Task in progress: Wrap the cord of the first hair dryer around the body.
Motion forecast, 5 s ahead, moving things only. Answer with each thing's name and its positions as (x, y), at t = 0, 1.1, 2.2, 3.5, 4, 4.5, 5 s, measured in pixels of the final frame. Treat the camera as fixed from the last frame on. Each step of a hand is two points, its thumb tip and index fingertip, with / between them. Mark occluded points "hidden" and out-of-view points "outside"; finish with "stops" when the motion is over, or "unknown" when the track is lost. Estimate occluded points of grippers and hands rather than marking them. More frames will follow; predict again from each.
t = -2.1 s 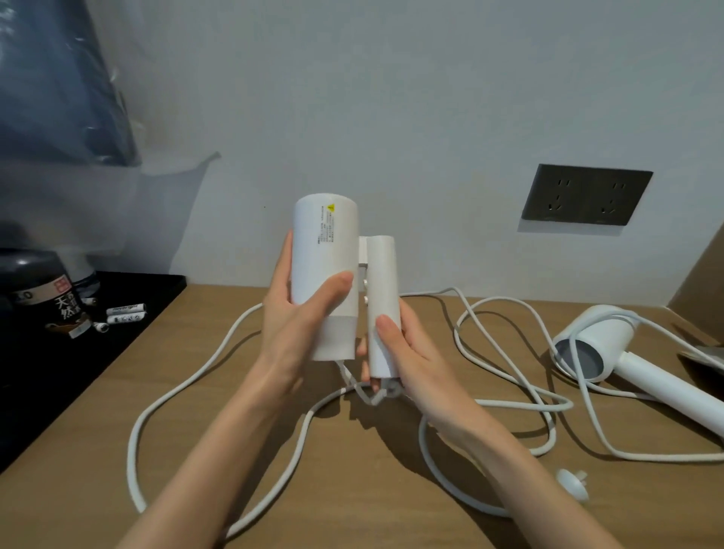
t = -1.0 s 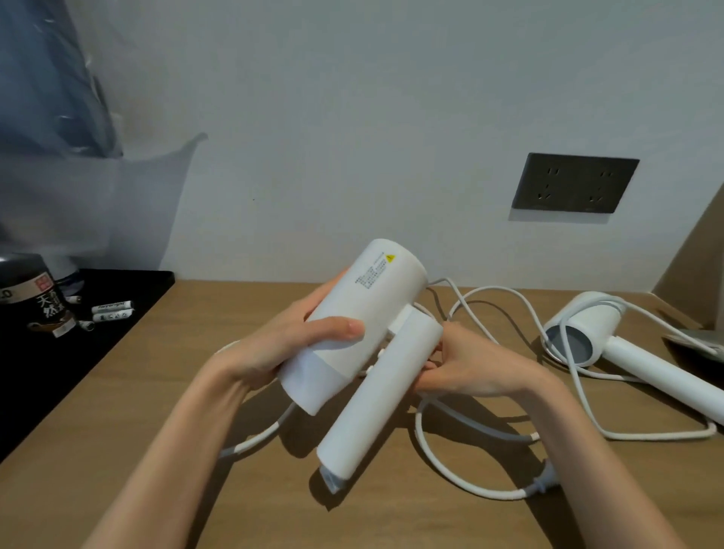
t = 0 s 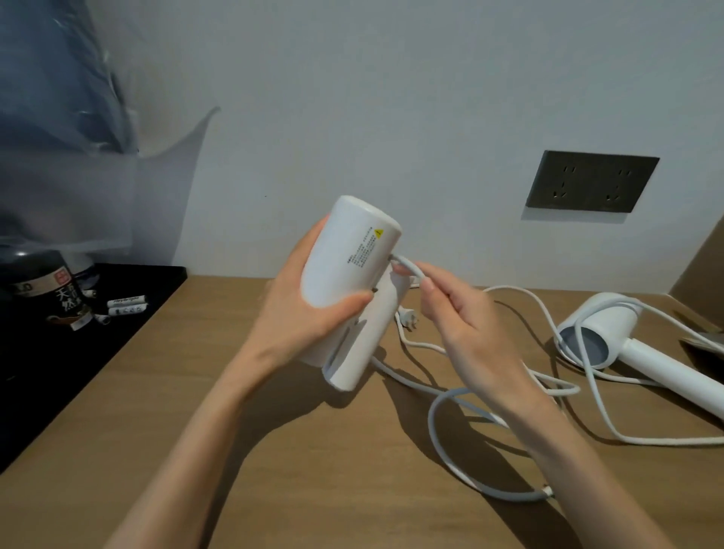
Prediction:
white folding hair dryer with cord: (353, 289) (368, 323) (343, 283) (385, 390) (354, 329) (368, 351) (396, 350)
left hand: (373, 296)/(342, 216) (351, 278)/(352, 276) (310, 248)/(299, 253) (345, 345)/(375, 291) (315, 300)/(332, 261) (333, 324)/(344, 262) (378, 325)/(380, 287)
right hand: (420, 275)/(389, 266) (405, 334)/(376, 279) (451, 287)/(442, 304) (429, 333)/(447, 363) (479, 377)/(443, 383) (518, 260)/(481, 265) (430, 268)/(444, 212)

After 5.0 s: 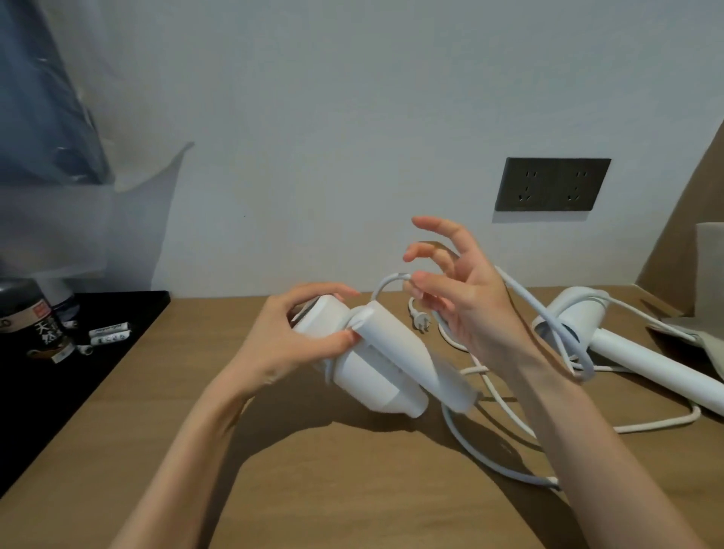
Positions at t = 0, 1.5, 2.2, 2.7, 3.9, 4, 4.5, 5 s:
white folding hair dryer with cord: (376, 357) (313, 267) (355, 287) (359, 272) (345, 257) (335, 258) (301, 256) (294, 268)
left hand: (357, 335)/(357, 298) (278, 266)/(256, 264) (314, 284)/(322, 286) (356, 313)/(302, 247) (335, 292)/(307, 263) (324, 288)/(298, 261) (293, 282)/(271, 274) (287, 290)/(261, 287)
right hand: (403, 276)/(411, 223) (316, 324)/(308, 356) (371, 329)/(368, 297) (386, 308)/(387, 284) (364, 315)/(367, 294) (379, 319)/(371, 297) (426, 285)/(436, 310) (522, 237)/(546, 269)

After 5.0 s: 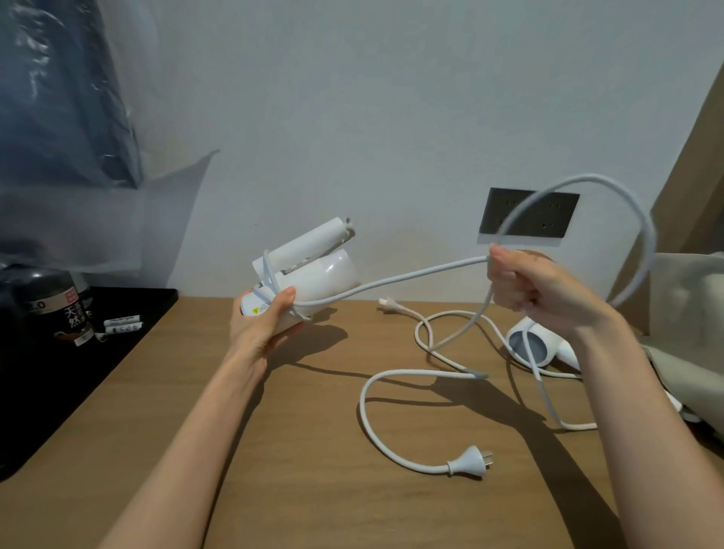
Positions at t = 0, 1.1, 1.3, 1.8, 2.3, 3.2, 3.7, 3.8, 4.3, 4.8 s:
white folding hair dryer with cord: (301, 272) (302, 283) (306, 272) (320, 265) (340, 273) (381, 348) (378, 325) (377, 322) (348, 292) (325, 263)
left hand: (294, 290)/(269, 288) (301, 296)/(265, 289) (308, 290)/(271, 282) (307, 280)/(283, 279) (316, 286)/(310, 274) (343, 360)/(350, 305) (357, 349)/(348, 286) (360, 348)/(348, 285) (350, 318)/(316, 269) (322, 279)/(282, 263)
right hand: (492, 251)/(513, 279) (440, 294)/(398, 305) (339, 329)/(331, 323) (328, 319)/(320, 323) (364, 326)/(370, 345) (394, 312)/(406, 325) (380, 273)/(395, 290) (381, 265)/(390, 285) (372, 247)/(375, 262) (354, 287)/(340, 251)

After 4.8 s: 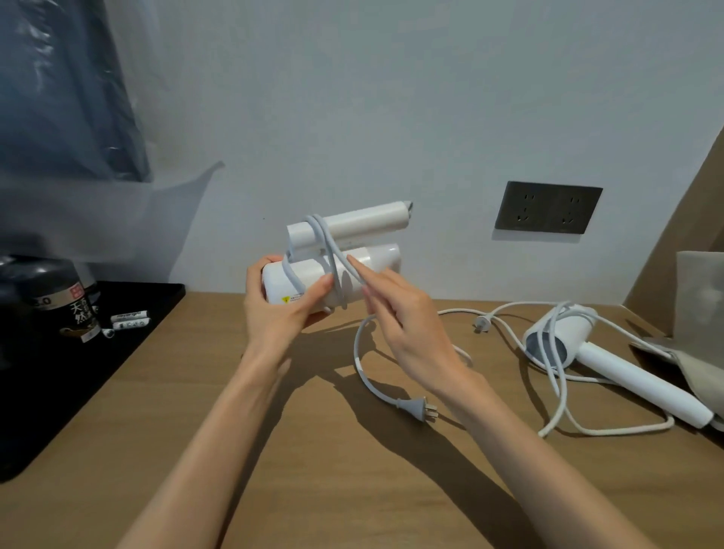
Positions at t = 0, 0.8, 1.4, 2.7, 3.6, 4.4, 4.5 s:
white folding hair dryer with cord: (336, 260) (344, 259) (361, 314) (354, 295) (333, 262) (380, 298) (389, 312)
left hand: (333, 277)/(290, 260) (319, 274)/(315, 262) (319, 322)/(334, 285) (348, 308)/(318, 271) (320, 274)/(297, 268) (350, 309)/(345, 278) (359, 323)/(353, 283)
right hand: (366, 286)/(352, 248) (357, 317)/(357, 346) (410, 308)/(427, 313) (390, 251)/(379, 261) (363, 310)/(349, 290) (429, 314)/(445, 337) (441, 313)/(440, 317)

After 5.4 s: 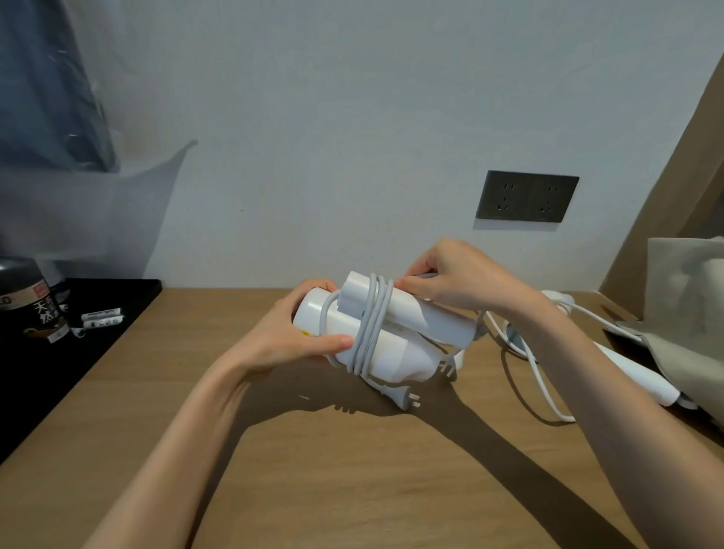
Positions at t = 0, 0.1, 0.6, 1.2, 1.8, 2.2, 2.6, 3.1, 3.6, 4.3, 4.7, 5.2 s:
white folding hair dryer with cord: (376, 331) (373, 327) (344, 311) (309, 323) (310, 320) (310, 319) (311, 319) (310, 317) (315, 318) (315, 316) (319, 315) (324, 305)
left hand: (352, 342)/(344, 296) (350, 342)/(341, 294) (327, 318)/(315, 291) (289, 311)/(279, 308) (267, 293)/(263, 299) (297, 312)/(314, 279) (309, 317)/(329, 308) (368, 365)/(339, 350) (332, 338)/(300, 351) (353, 365)/(317, 366) (350, 346)/(344, 324) (353, 329)/(325, 347)
right hand: (390, 282)/(399, 296) (389, 270)/(393, 287) (365, 262)/(396, 290) (338, 325)/(315, 289) (314, 340)/(313, 294) (319, 337)/(317, 294) (343, 337)/(329, 313) (402, 316)/(396, 316) (435, 320)/(434, 325) (377, 332)/(381, 325) (376, 326)/(381, 324) (379, 293)/(388, 291)

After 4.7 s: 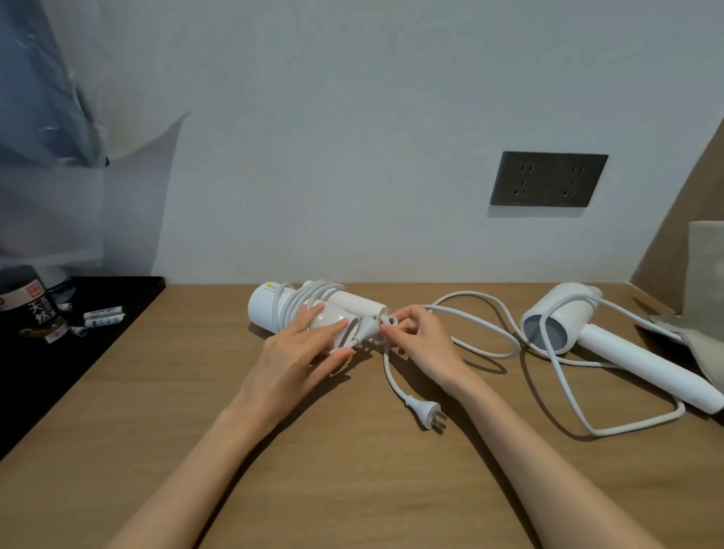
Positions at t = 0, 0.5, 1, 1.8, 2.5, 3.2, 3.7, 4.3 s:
white folding hair dryer with cord: (317, 312) (319, 303) (335, 295) (349, 307) (351, 311) (355, 309) stops
left hand: (347, 347)/(343, 322) (350, 328)/(320, 348) (317, 289)/(308, 299) (322, 273)/(332, 243) (321, 271)/(336, 245) (328, 264)/(343, 242) (341, 256)/(349, 246) (357, 246)/(354, 248)
right hand: (379, 324)/(385, 321) (379, 289)/(390, 286) (358, 275)/(371, 231) (373, 242)/(358, 237) (367, 262)/(369, 251) (375, 255)/(369, 243) (380, 264)/(378, 239) (376, 258)/(387, 237)

